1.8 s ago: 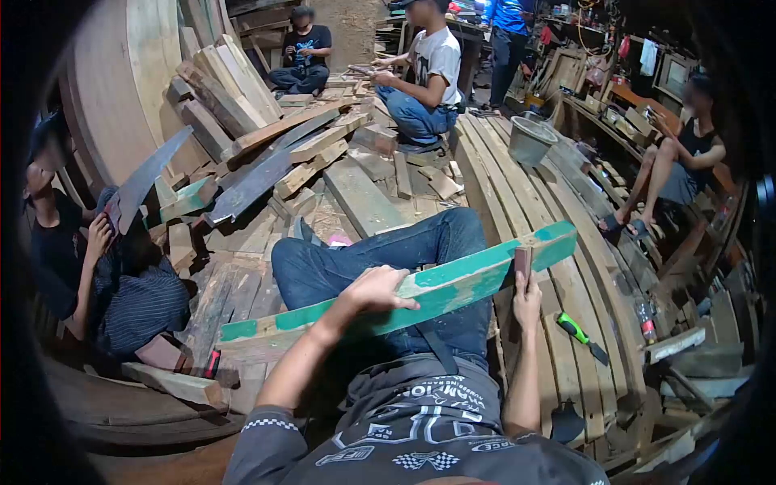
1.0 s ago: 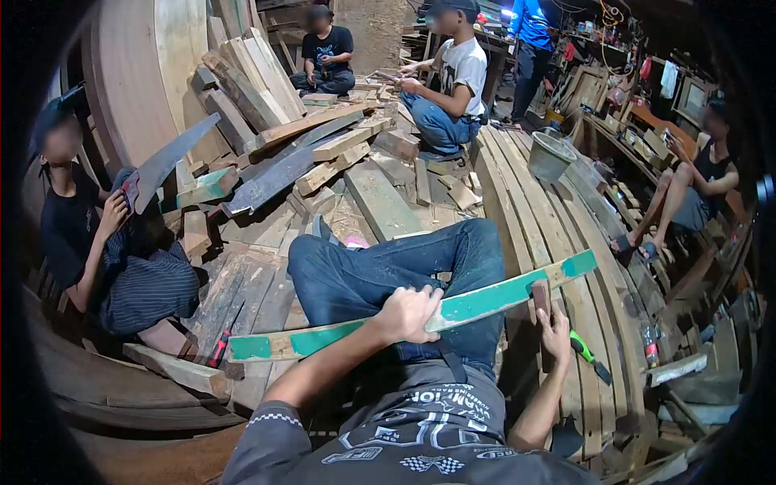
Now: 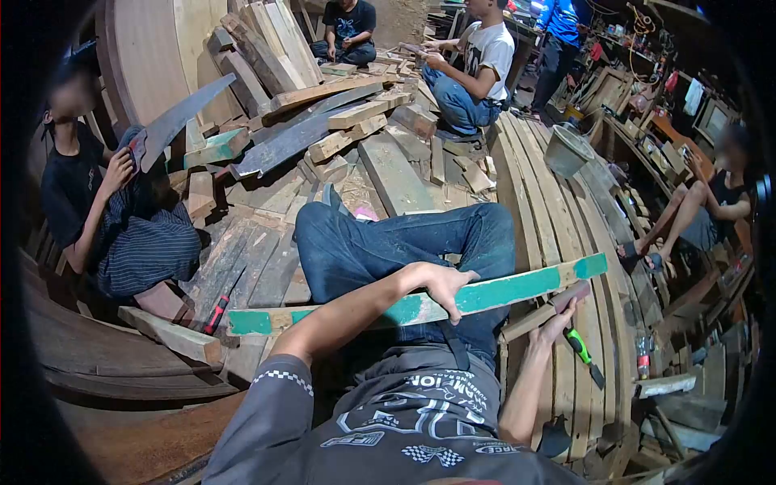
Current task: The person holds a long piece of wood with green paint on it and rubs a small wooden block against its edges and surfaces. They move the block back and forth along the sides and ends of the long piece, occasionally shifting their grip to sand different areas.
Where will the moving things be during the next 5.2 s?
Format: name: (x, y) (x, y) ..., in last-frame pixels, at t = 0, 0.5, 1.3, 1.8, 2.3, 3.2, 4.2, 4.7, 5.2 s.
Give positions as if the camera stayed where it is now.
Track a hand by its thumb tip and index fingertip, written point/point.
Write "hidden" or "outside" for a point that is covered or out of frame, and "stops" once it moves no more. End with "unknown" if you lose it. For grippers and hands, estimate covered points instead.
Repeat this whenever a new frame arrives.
long green-painted wooden plank: (427, 308) (452, 292) (448, 290) stops
small wooden sanding block: (547, 312) (555, 294) (540, 279) (522, 284) (513, 287) (519, 291) (553, 302) (542, 289) (545, 288)
left hand: (450, 325)/(475, 277) (449, 316)/(484, 262) (449, 313)/(470, 277) stops
right hand: (578, 300)/(565, 285) (583, 282)/(569, 269) (532, 280)/(544, 279) (515, 292)/(528, 291) (508, 296)/(523, 296) (511, 300)/(526, 294) (548, 306)/(559, 297) (531, 310)/(556, 286) (530, 319)/(562, 283)

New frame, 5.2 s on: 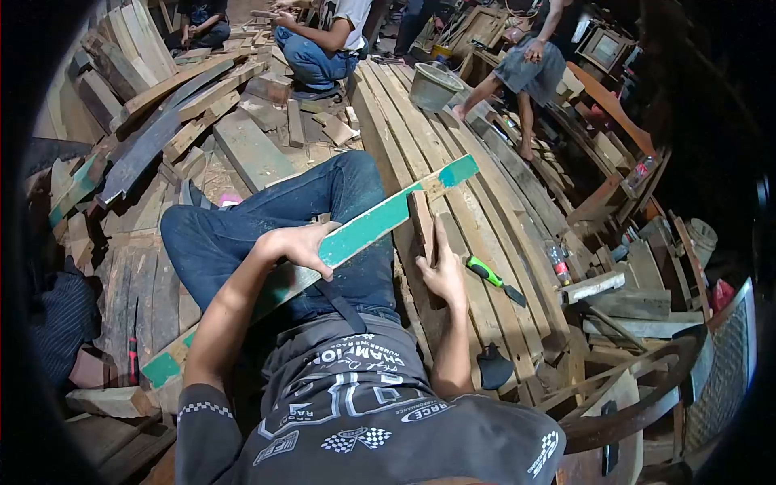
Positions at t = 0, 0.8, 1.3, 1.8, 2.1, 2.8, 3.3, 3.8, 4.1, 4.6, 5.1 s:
small wooden sanding block: (423, 224) (421, 209) (453, 190) (450, 186) (468, 182) (461, 181) (474, 177) (479, 173) (433, 204) (439, 185) (441, 183)
right hand: (417, 260)/(441, 215) (419, 230)/(432, 226) (444, 202)/(459, 202) (444, 202)/(456, 199) (460, 190)/(469, 197) (452, 190)/(463, 196) (465, 182)/(475, 186) (471, 179)/(480, 186) (428, 220)/(446, 216) (433, 202)/(448, 207) (436, 196)/(451, 201)

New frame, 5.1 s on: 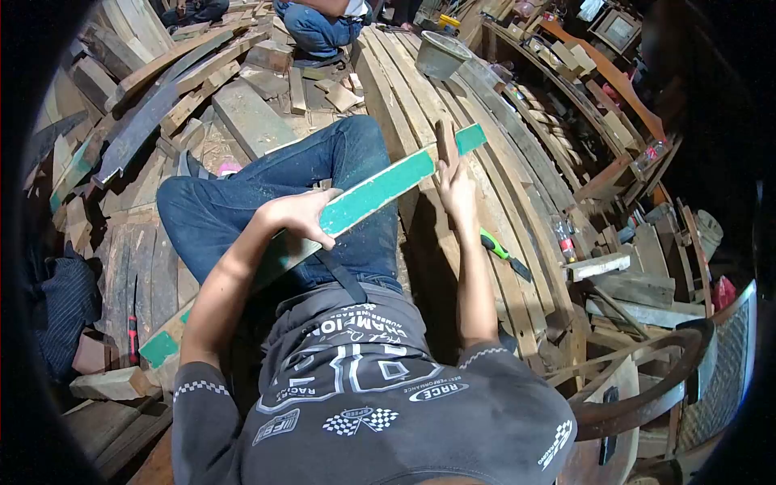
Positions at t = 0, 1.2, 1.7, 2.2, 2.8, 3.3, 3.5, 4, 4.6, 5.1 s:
small wooden sanding block: (447, 149) (468, 152) (472, 139) (484, 133) (473, 134) (473, 141) (451, 158) (463, 151) (463, 151) (478, 132)
right hand: (442, 162)/(457, 168) (461, 159)/(473, 165) (464, 144)/(472, 157) (476, 135)/(480, 154) (465, 137)/(475, 149) (464, 148)/(479, 154) (445, 171)/(461, 174) (455, 158)/(467, 161) (453, 153)/(463, 161) (472, 135)/(481, 150)

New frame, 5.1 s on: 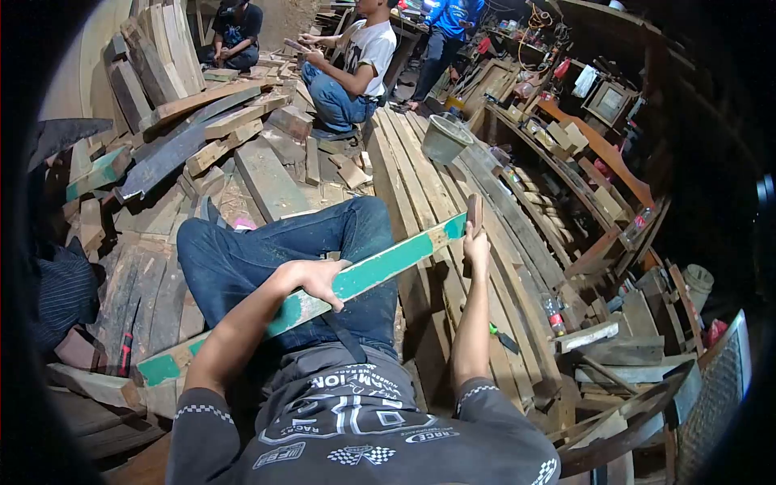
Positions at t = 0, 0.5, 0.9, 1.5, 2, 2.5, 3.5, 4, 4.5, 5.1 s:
long green-painted wooden plank: (327, 291) (328, 291) (329, 294) (326, 292) (308, 308) (321, 298) (330, 295) stops
small wooden sanding block: (474, 218) (463, 231) (470, 233) (470, 223) (243, 243) (413, 236) (461, 226) (461, 225) (467, 231) (457, 245)
right hand: (468, 221)/(476, 234) (454, 235)/(465, 241) (461, 236)/(472, 244) (462, 227)/(469, 239) (271, 272)/(278, 249) (417, 257)/(427, 253) (456, 241)/(469, 241) (456, 239)/(468, 240) (462, 243)/(477, 242) (452, 257)/(465, 262)

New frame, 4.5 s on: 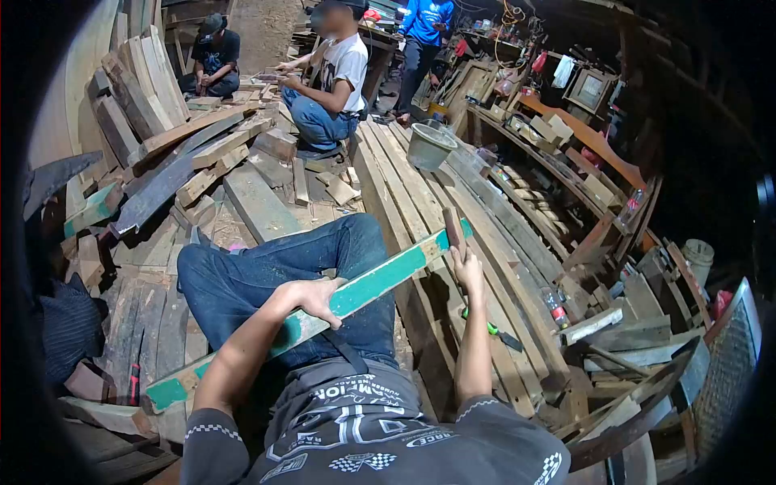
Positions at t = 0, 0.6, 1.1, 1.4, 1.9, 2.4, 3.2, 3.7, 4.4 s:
small wooden sanding block: (456, 235) (446, 250) (448, 250) (461, 227) (460, 222) (460, 221) (442, 241) (468, 240) (427, 259)
right hand: (452, 248)/(467, 245) (442, 263)/(457, 267) (443, 262)/(450, 265) (455, 238)/(470, 242) (456, 230)/(468, 238) (454, 229)/(466, 242) (437, 260)/(449, 259) (462, 250)/(471, 261) (430, 276)/(438, 271)

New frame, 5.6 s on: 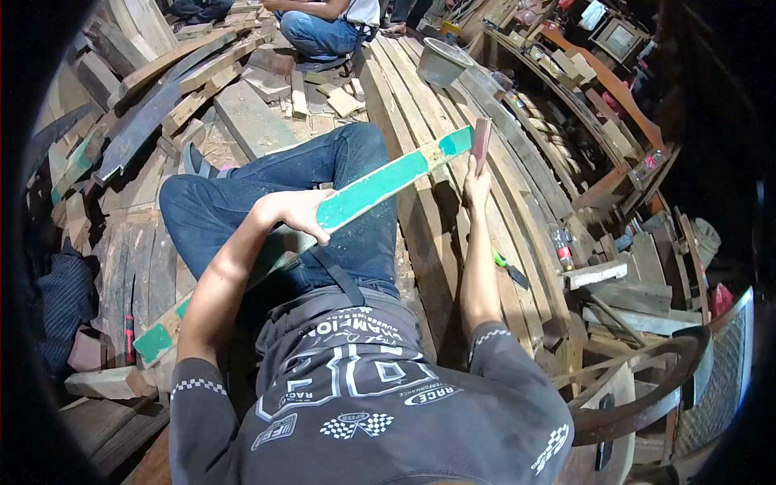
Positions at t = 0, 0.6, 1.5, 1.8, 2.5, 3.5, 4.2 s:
small wooden sanding block: (480, 147) (481, 142) (430, 190) (482, 149) (482, 147) (440, 181) (445, 177)
right hand: (469, 159)/(472, 161) (472, 151)/(474, 157) (420, 210)/(439, 209) (470, 157)/(470, 166) (473, 151)/(472, 161) (432, 196)/(441, 199) (438, 191)/(449, 192)

